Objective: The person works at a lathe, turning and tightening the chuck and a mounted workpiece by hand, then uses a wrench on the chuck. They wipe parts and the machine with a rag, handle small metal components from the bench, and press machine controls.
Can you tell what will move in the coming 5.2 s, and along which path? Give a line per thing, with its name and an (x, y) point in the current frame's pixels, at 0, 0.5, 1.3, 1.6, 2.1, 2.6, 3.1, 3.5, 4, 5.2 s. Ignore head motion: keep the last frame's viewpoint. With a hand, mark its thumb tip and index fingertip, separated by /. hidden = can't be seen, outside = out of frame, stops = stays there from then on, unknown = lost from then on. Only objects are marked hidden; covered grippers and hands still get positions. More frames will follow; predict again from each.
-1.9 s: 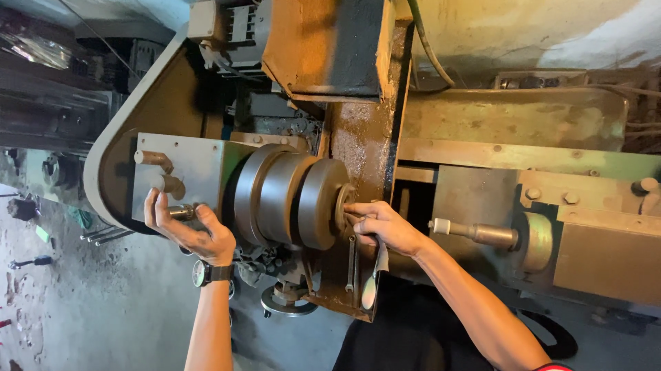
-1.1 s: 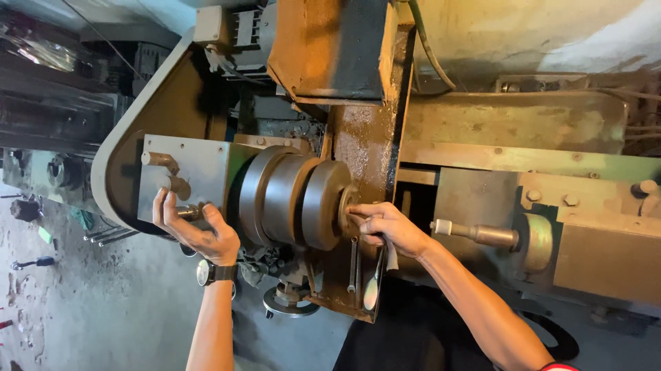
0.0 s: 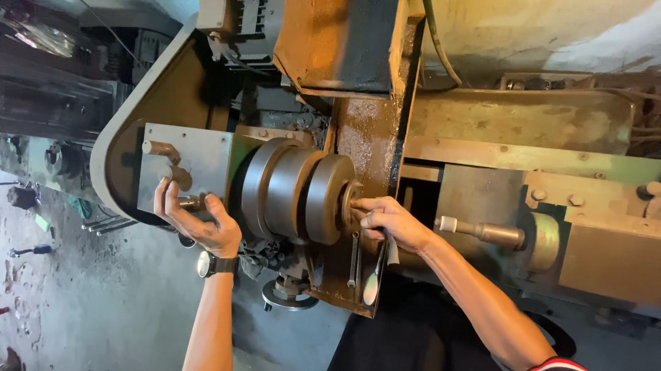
strip of abrasive cloth: (393, 249) (393, 249) (394, 250) (393, 249) (400, 256) (481, 282) (538, 300) (586, 315) (637, 281) (332, 292)
left hand: (207, 195)/(172, 181) (208, 193)/(175, 181) (208, 192)/(177, 178) (209, 192)/(179, 178) (209, 192)/(178, 180) (334, 299)/(332, 287) (422, 327)/(434, 303) (390, 282)/(393, 260) (394, 326)/(398, 305) (315, 313)/(318, 302)
right hand: (365, 223)/(345, 203) (368, 223)/(347, 201) (368, 223)/(348, 203) (368, 223)/(346, 202) (373, 227)/(352, 207) (486, 285)/(480, 281) (626, 305)/(626, 306) (620, 310)/(618, 299) (641, 288)/(651, 280) (349, 285)/(362, 281)

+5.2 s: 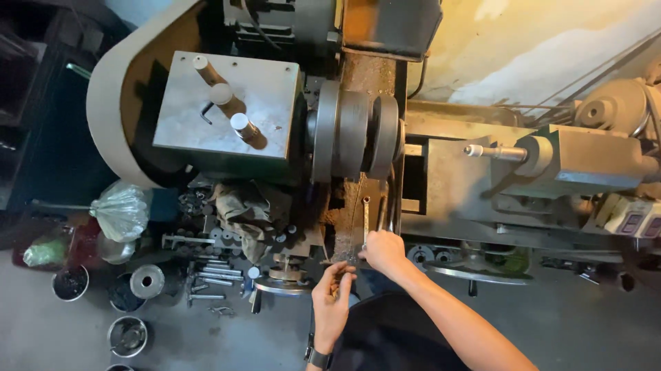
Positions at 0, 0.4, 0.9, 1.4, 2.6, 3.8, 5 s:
round steel lathe chuck: (354, 134) (354, 134) (354, 134) (354, 134) (348, 136) (334, 138) (332, 131)
strip of abrasive cloth: (351, 260) (357, 259) (369, 263) hidden hidden hidden hidden
steel combination wrench: (366, 222) (366, 222) (366, 222) (383, 232) (394, 205) (395, 187) (380, 166)
left hand: (348, 276)/(347, 264) (352, 268)/(352, 257) (353, 261)/(355, 255) (389, 238)/(390, 237) (332, 135)/(328, 119) (316, 127)/(298, 114) (392, 116)/(383, 100)
right hand: (360, 256)/(373, 250) (364, 253)/(373, 248) (377, 250)/(379, 255) (389, 270)/(390, 267) (390, 217)/(391, 202) (390, 191)/(403, 167) (380, 173)/(393, 141)

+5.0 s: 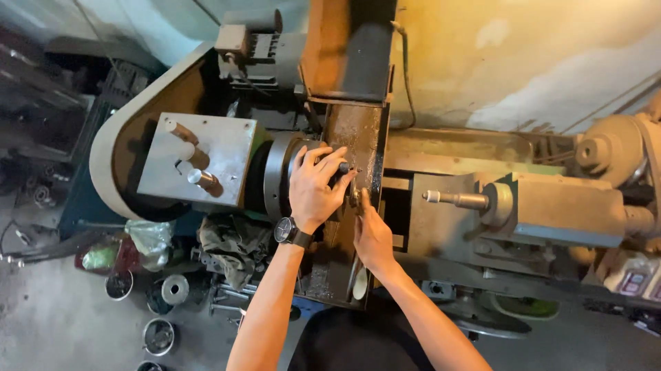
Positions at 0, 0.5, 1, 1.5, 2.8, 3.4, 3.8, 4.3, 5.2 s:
round steel lathe chuck: (305, 180) (307, 176) (308, 173) (310, 176) (310, 179) (317, 209) stops
steel combination wrench: (360, 209) (369, 190) (374, 194) (357, 255) (360, 270) stops
steel connecting rod: (353, 192) (353, 192) (353, 192) (353, 192) (356, 195) (357, 309) (291, 369) outside outside
dirty grey-brown rag: (227, 249) (227, 249) (227, 249) (227, 249) (227, 249) (227, 249) (227, 249) outside outside
left hand: (353, 173)/(344, 158) (357, 171)/(350, 162) (359, 174)/(351, 165) (362, 171)/(354, 164) (359, 176)/(353, 166) (358, 324)/(352, 308) (303, 370)/(306, 370) outside outside
right hand: (357, 218)/(366, 189) (371, 210)/(368, 177) (369, 212)/(379, 175) (360, 266)/(363, 244) (363, 204)/(365, 196) (371, 272)/(362, 267) (266, 252)/(243, 244) (188, 317)/(190, 302) outside

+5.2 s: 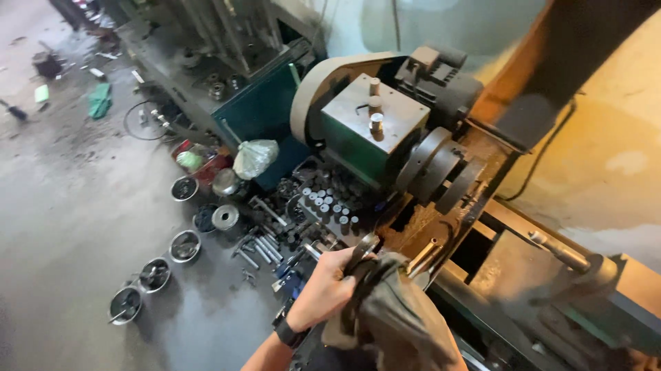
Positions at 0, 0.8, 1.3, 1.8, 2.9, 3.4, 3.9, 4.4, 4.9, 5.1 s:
steel connecting rod: (357, 258) (327, 285) (333, 314) (323, 270) (278, 289) (285, 305) (291, 318) (355, 266) (437, 272) (436, 276)
dirty grey-brown rag: (390, 314) (360, 246) (367, 297) (341, 243) (340, 190) (339, 183) (343, 179) stops
steel pin with needle bearing: (377, 126) (377, 126) (377, 126) (377, 126) (377, 126) (377, 126) (389, 128) (409, 250) (426, 286) (429, 288)
left hand: (369, 267)/(373, 263) (334, 297)/(326, 284) (333, 300)/(330, 288) (332, 286)/(329, 271) (287, 292)/(283, 280) unknown
right hand: (374, 290)/(375, 285) (361, 246)/(370, 223) (358, 301)/(345, 266) (343, 243)/(343, 232) (342, 204)/(349, 173) (349, 199)/(344, 172) (390, 130)/(391, 125) (404, 258)/(405, 244) (423, 297)/(432, 281) (424, 299)/(433, 281)

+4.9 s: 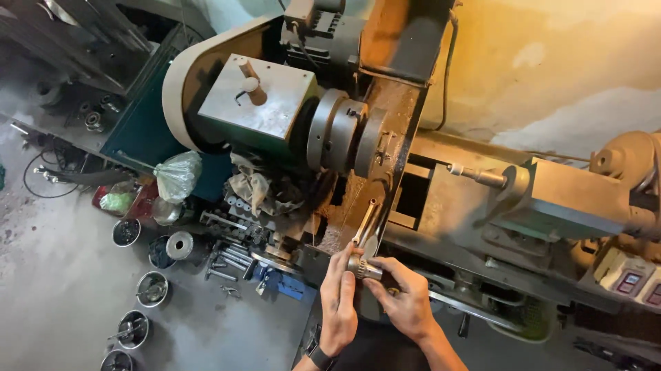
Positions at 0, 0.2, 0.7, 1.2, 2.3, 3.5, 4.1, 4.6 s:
steel connecting rod: (353, 272) (355, 276) (347, 277) (360, 266) (362, 273) (380, 302) (370, 286) (357, 276)
steel pin with needle bearing: (369, 269) (370, 272) (356, 270) (371, 261) (368, 269) (365, 289) (371, 276) (359, 269)
left hand: (346, 272)/(352, 244) (349, 276)/(351, 247) (344, 277)/(343, 252) (365, 272)/(359, 253) (366, 281)/(360, 264) (384, 297)/(389, 292) (373, 291)/(368, 272) (355, 290)/(354, 268)
right hand: (369, 281)/(373, 262) (369, 284)/(372, 264) (359, 280)/(359, 261) (391, 243)/(374, 242) (379, 249)/(374, 256) (382, 256)/(379, 275) (390, 248)/(382, 265) (378, 270)/(370, 251)

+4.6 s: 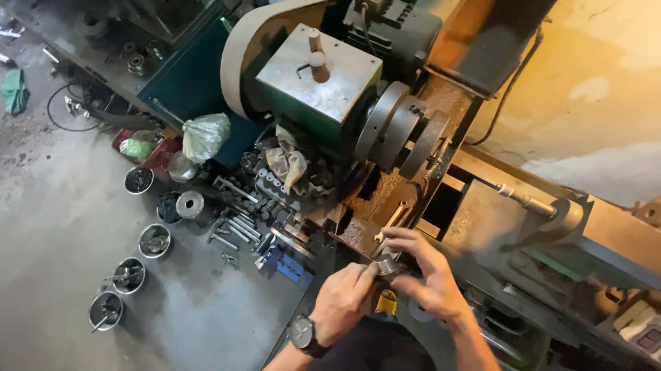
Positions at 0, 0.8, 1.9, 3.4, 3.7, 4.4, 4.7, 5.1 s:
steel connecting rod: (376, 274) (375, 285) (381, 285) (380, 267) (377, 276) (387, 272) (396, 292) (389, 290)
steel pin with needle bearing: (386, 268) (389, 278) (393, 281) (389, 248) (382, 266) (394, 268) (394, 261) (385, 261)
left hand: (371, 288)/(375, 265) (378, 290)/(378, 269) (377, 291)/(377, 275) (381, 286)/(378, 272) (375, 273)/(373, 257) (368, 297)/(382, 233) (373, 291)/(373, 251) (371, 299)/(369, 253)
right hand: (402, 272)/(396, 252) (387, 291)/(388, 259) (382, 304)/(379, 261) (402, 236)/(391, 250) (398, 244)/(382, 264) (406, 254)/(394, 271) (412, 250)/(404, 266) (405, 251)/(394, 267)

